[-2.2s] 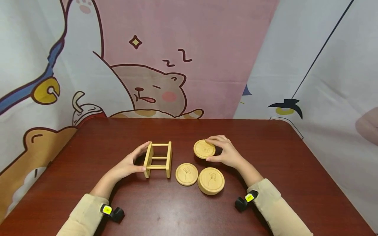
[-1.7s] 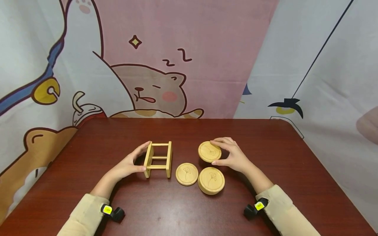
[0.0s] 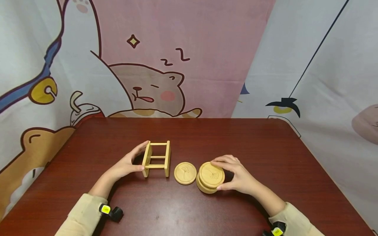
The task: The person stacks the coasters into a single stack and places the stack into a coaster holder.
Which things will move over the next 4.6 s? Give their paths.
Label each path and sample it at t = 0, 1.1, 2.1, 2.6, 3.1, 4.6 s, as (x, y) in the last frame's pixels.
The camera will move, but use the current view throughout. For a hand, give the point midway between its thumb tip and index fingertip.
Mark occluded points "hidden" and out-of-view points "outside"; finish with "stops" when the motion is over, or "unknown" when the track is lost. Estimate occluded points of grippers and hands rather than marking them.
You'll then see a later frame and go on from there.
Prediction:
right hand: (218, 177) (217, 179) (213, 170) (208, 156) (198, 157) (192, 167)

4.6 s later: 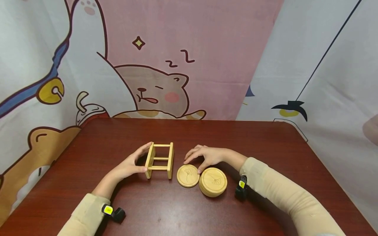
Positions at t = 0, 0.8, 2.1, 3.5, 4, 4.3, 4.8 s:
round wooden coaster: (188, 176) (188, 175) (185, 171) (187, 167) (189, 161) (191, 156) (195, 152)
right hand: (195, 170) (196, 171) (193, 172) (190, 167) (193, 161) (195, 156) (200, 153)

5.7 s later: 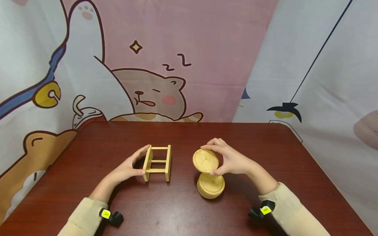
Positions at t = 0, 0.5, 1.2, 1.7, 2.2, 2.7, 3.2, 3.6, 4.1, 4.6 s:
round wooden coaster: (206, 161) (209, 167) (213, 177) (213, 180) stops
left hand: (152, 158) (152, 158) (152, 158) (152, 158) (152, 158) (152, 158) (151, 158) (150, 153) (154, 153) (170, 159)
right hand: (210, 162) (213, 169) (217, 178) (217, 182) (217, 183) (216, 183) (216, 180) (221, 180) (226, 180) (228, 183)

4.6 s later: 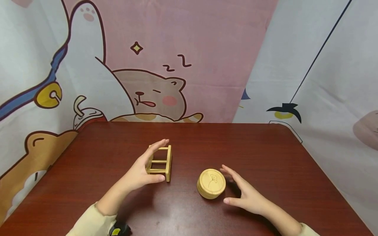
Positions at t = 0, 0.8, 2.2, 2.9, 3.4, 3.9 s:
left hand: (170, 159) (198, 175) (215, 180) stops
right hand: (228, 183) (226, 183) (222, 188) (222, 188) (220, 187) (220, 185)

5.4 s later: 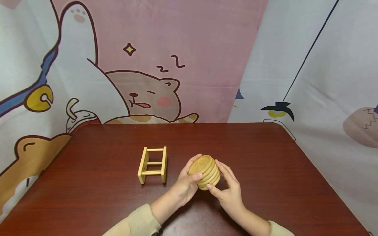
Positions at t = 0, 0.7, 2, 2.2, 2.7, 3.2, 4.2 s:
round wooden coaster: (201, 167) (201, 167) (197, 171) (196, 172) (189, 174) (177, 169) (158, 160)
stack of wooden coasters: (205, 172) (207, 172) (207, 175) (205, 176) (199, 176) (186, 171) (168, 161)
left hand: (207, 165) (209, 166) (208, 171) (208, 173) (201, 175) (188, 170) (171, 159)
right hand: (215, 173) (213, 172) (210, 179) (209, 181) (201, 180) (189, 176) (171, 164)

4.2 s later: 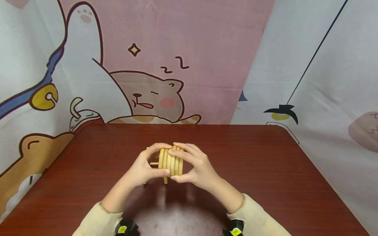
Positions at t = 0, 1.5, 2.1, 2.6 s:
round wooden coaster: (161, 161) (145, 151) stops
stack of wooden coasters: (171, 162) (155, 153) stops
left hand: (174, 160) (157, 151) stops
right hand: (174, 165) (156, 156) stops

